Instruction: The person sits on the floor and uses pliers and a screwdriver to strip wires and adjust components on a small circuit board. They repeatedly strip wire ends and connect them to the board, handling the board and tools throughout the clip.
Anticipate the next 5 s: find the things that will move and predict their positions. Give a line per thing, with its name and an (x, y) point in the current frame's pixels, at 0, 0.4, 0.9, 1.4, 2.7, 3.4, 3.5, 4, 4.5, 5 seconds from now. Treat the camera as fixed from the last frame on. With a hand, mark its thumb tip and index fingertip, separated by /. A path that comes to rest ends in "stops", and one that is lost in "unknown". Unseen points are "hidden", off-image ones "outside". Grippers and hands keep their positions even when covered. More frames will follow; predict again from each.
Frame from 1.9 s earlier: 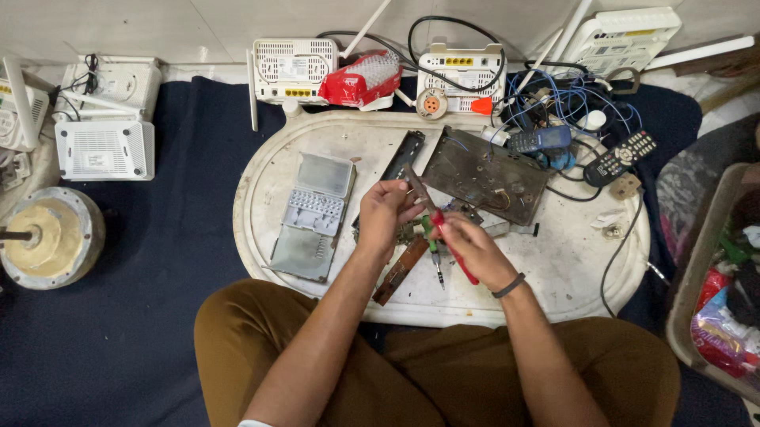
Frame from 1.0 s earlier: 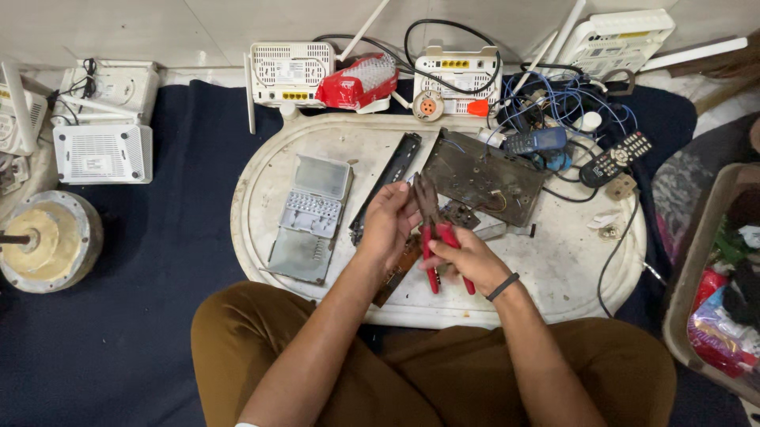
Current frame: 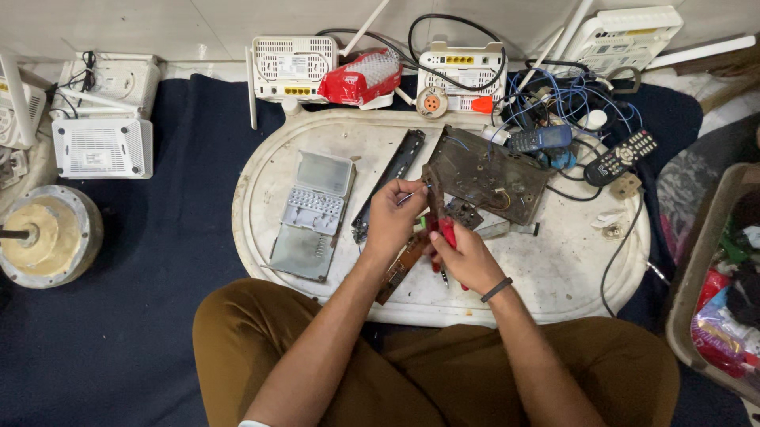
short thin wire: (408, 196) (407, 196) (408, 197) (409, 200) (415, 200) (417, 200) (416, 200) (417, 202) stops
left hand: (424, 189)/(424, 188) (423, 189)/(423, 189) (423, 192)/(423, 190) (424, 192)/(424, 191) (431, 198)/(429, 193) (432, 200)/(431, 195) (432, 200)/(431, 194) (432, 201)/(431, 194) (432, 201)/(431, 195) (437, 206)/(436, 199)
right hand: (433, 236)/(429, 233) (437, 227)/(444, 216) (436, 229)/(440, 225) (435, 229)/(441, 231) (440, 226)/(449, 234) (440, 225)/(444, 229) stops

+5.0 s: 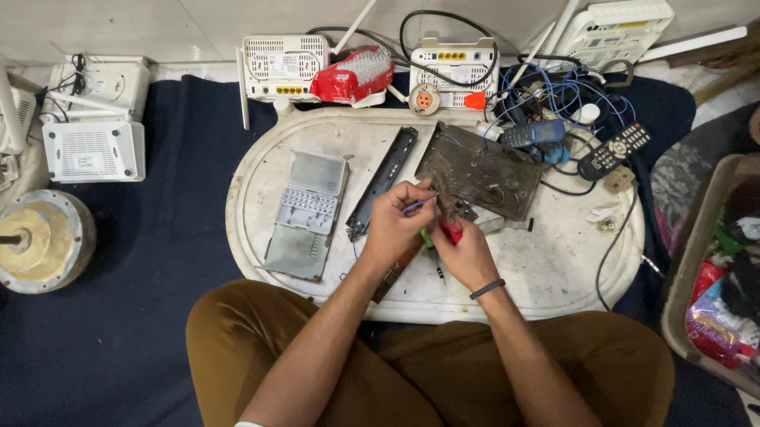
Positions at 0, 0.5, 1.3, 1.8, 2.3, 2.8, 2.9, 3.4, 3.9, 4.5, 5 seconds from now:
red-handled pliers: (446, 224) (448, 219) (454, 224) (454, 226) (462, 224) (462, 226) (466, 229) (479, 233) stops
short thin wire: (416, 205) (414, 204) (415, 204) (415, 202) (426, 202) (431, 202) (433, 204) (438, 208) (430, 204) (439, 211) (454, 205)
small green circuit board: hidden hidden hidden hidden hidden hidden hidden (383, 205) (383, 205) (383, 205) (400, 219)
left hand: (433, 204)/(432, 197) (431, 204)/(430, 198) (432, 203)/(430, 198) (431, 199)/(431, 194) (423, 194)/(428, 193) (425, 202)/(431, 193) (427, 207)/(433, 198) (431, 210)/(439, 204) (429, 208)/(436, 202) (433, 214)/(437, 210) (397, 220)/(403, 205)
right hand: (432, 225)/(438, 229) (436, 220)/(446, 230) (436, 224)/(447, 233) (439, 226)/(448, 234) (452, 228)/(463, 238) (458, 214)/(472, 212) (457, 208)/(464, 199) (451, 213)/(450, 206) (458, 207)/(460, 190) (451, 210)/(450, 209) (470, 201)/(472, 200)

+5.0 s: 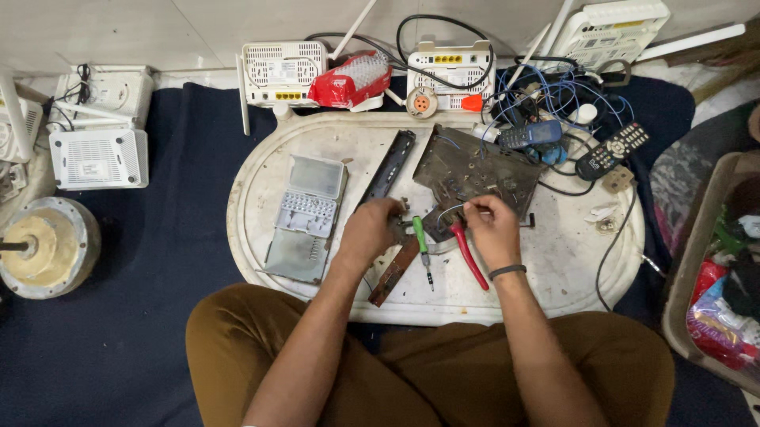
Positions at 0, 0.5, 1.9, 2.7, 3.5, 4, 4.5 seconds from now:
small green circuit board: (398, 223) (402, 220) (445, 194) (421, 221) (435, 207) stops
green-handled screwdriver: (423, 249) (423, 249) (423, 249) (423, 249) (423, 249) (423, 249) (455, 234)
left hand: (395, 224)/(401, 209) (393, 259)/(389, 197) (404, 211)/(400, 183) (393, 240)/(397, 240) (437, 241)/(430, 188) (436, 234)/(420, 182) (431, 225)/(417, 184)
right hand: (467, 205)/(469, 203) (416, 256)/(417, 233) (470, 208)/(466, 197) (443, 230)/(440, 219) (464, 218)/(462, 206) (474, 214)/(471, 211) (451, 246)/(458, 232)

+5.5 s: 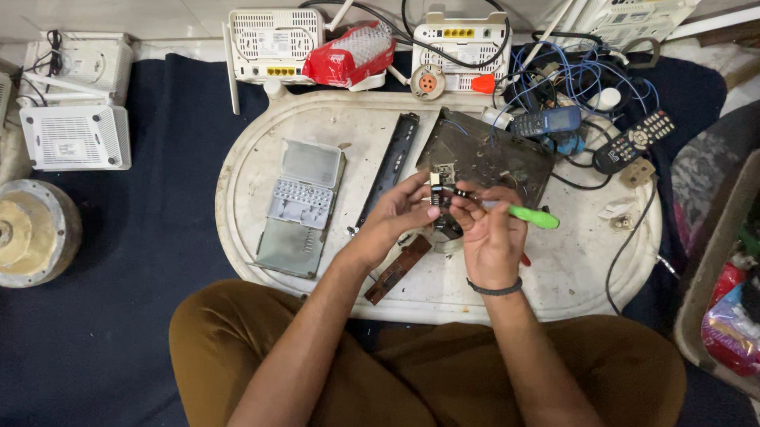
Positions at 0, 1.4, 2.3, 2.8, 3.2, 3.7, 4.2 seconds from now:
small green circuit board: (442, 197) (455, 204) stops
green-handled screwdriver: (508, 210) (519, 208) (518, 203) (523, 201) (518, 202) (521, 204) (522, 227)
left hand: (436, 213)/(436, 170) (448, 226)/(447, 174) (447, 229)/(448, 176) (449, 229)/(454, 176) (450, 226)/(453, 174) stops
right hand: (497, 206)/(489, 193) (483, 208)/(495, 199) (481, 207)/(493, 199) (495, 201)/(505, 195) (486, 206)/(498, 198) (485, 207)/(496, 199) (477, 217)/(495, 211)

